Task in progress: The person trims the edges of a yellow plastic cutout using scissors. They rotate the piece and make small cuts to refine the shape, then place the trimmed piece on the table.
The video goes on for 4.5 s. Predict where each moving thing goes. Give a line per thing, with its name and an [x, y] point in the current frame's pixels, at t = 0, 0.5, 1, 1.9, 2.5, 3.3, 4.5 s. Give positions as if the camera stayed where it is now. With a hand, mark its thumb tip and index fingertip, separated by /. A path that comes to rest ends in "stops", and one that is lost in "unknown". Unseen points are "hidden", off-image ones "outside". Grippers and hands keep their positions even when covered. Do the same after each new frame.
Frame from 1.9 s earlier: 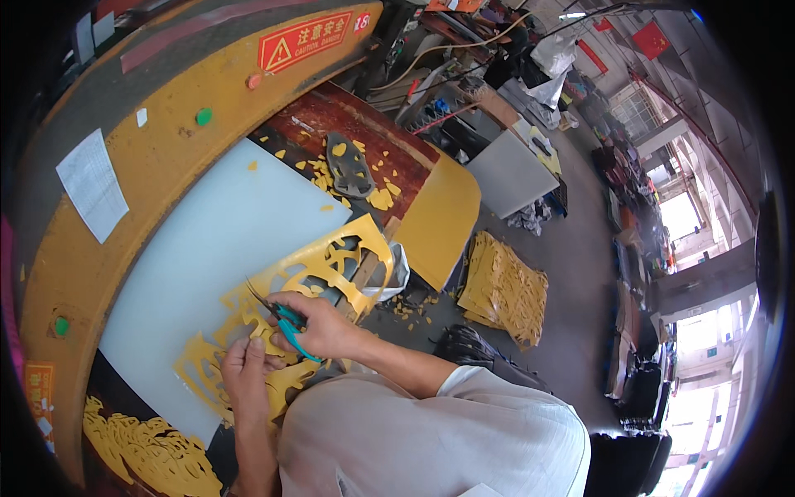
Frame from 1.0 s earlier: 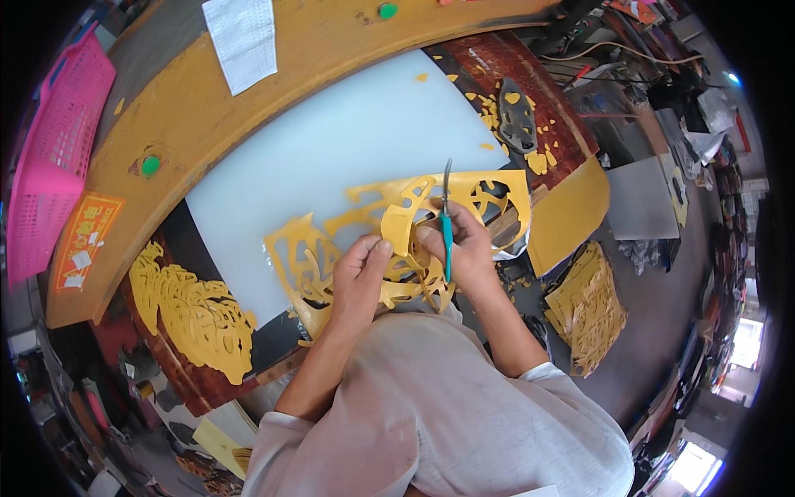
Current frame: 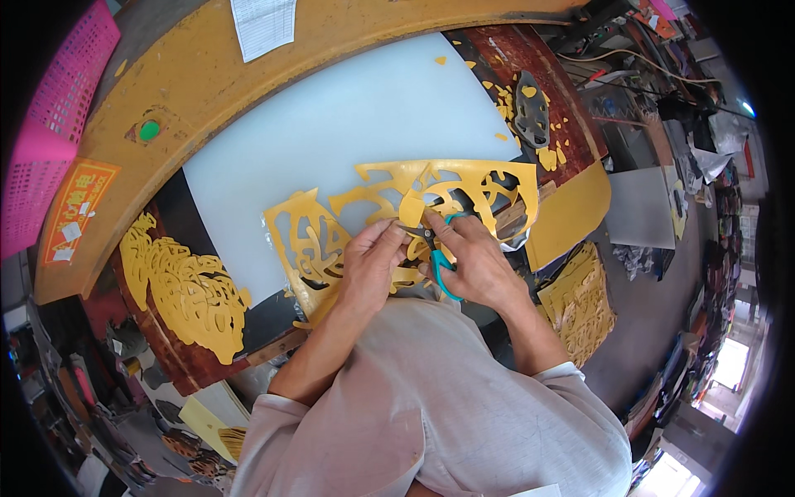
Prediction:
teal-handled scissors: [436, 251] [447, 257] [446, 263] [441, 270] [439, 269] [430, 277] [432, 283]
small yellow plastic cutout: [411, 207] [415, 216] [417, 223] [417, 226] stops
left hand: [395, 223]/[406, 220] [404, 239]/[414, 237] [406, 243]/[412, 238] [408, 247]/[417, 247] [408, 250]/[416, 250] [394, 250]/[402, 250] [391, 256]/[393, 256]
right hand: [438, 264]/[430, 215] [455, 273]/[448, 226] [457, 274]/[435, 230] [440, 289]/[425, 240] [441, 284]/[427, 242] [437, 284]/[419, 248] [437, 292]/[424, 260]

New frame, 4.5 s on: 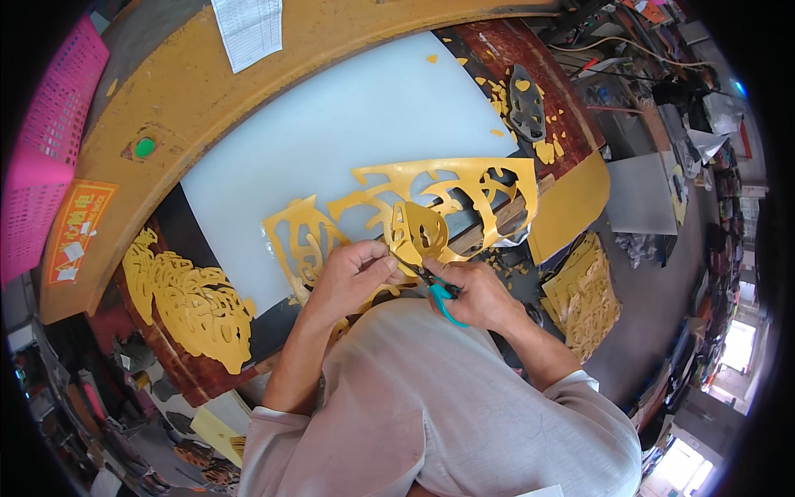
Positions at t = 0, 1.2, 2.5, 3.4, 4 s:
teal-handled scissors: [435, 285] [448, 287] [462, 232] [406, 225] [398, 213]
small yellow plastic cutout: [416, 234] [412, 238] [403, 241] [379, 229] [360, 225]
left hand: [392, 260]/[395, 260] [387, 263]/[394, 263] [368, 257]/[386, 255] [383, 271]/[381, 255] [353, 251]/[356, 243]
right hand: [441, 293]/[426, 262] [455, 303]/[433, 262] [442, 249]/[447, 221] [391, 251]/[385, 219] [384, 246]/[377, 211]

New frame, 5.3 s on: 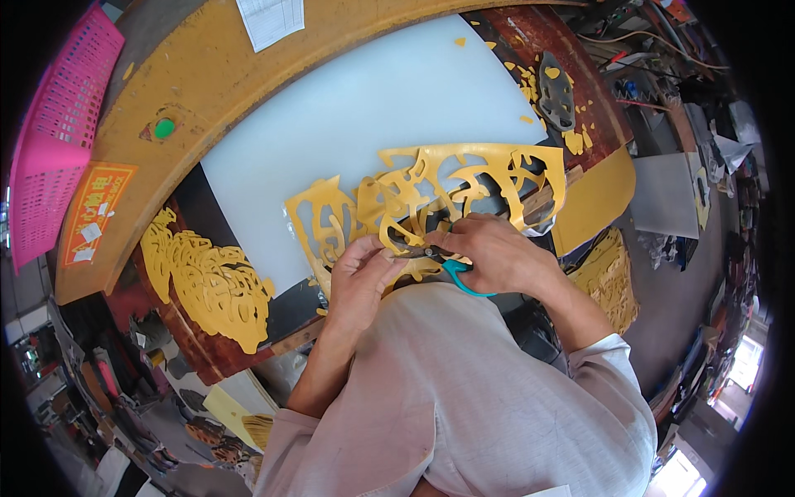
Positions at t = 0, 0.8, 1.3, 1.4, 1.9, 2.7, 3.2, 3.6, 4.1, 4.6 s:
teal-handled scissors: [446, 261] [430, 271] [430, 272] [429, 272] [438, 274] [436, 274] [434, 274] [451, 258] [443, 234] [446, 222]
small yellow plastic cutout: [391, 216] [389, 213] [390, 211] [390, 211] [393, 211] [392, 211] [393, 212] [401, 220] [409, 226] [414, 236]
left hand: [387, 250]/[390, 239] [386, 253]/[381, 251] [387, 252]/[380, 252] [386, 252]/[380, 251] [393, 253]/[398, 242] [392, 253]/[396, 243] [393, 253]/[397, 243] [393, 254]/[398, 244] [398, 251]/[403, 232] [396, 249]/[396, 223]
right hand: [455, 266]/[434, 238] [442, 279]/[420, 243] [445, 280]/[421, 246] [444, 282]/[421, 248] [449, 280]/[433, 243] [444, 279]/[428, 246] [443, 280]/[427, 249] [458, 276]/[445, 243] [433, 255]/[430, 218] [438, 255]/[425, 225]

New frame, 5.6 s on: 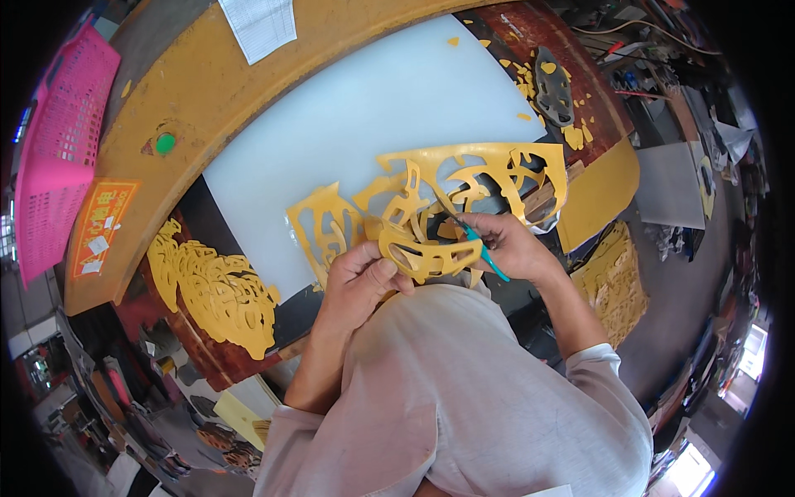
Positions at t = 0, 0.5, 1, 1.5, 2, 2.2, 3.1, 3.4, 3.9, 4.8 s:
teal-handled scissors: [470, 234] [462, 273] [449, 279] [449, 280] [447, 281] stops
right hand: [464, 255]/[451, 223] [463, 275]/[436, 243] [452, 277]/[432, 249] [452, 287]/[455, 279] [450, 283]/[447, 276] [451, 283]/[454, 275] [450, 283]/[439, 269] [452, 289]/[449, 277] [456, 290]/[457, 279] [453, 288]/[450, 278]

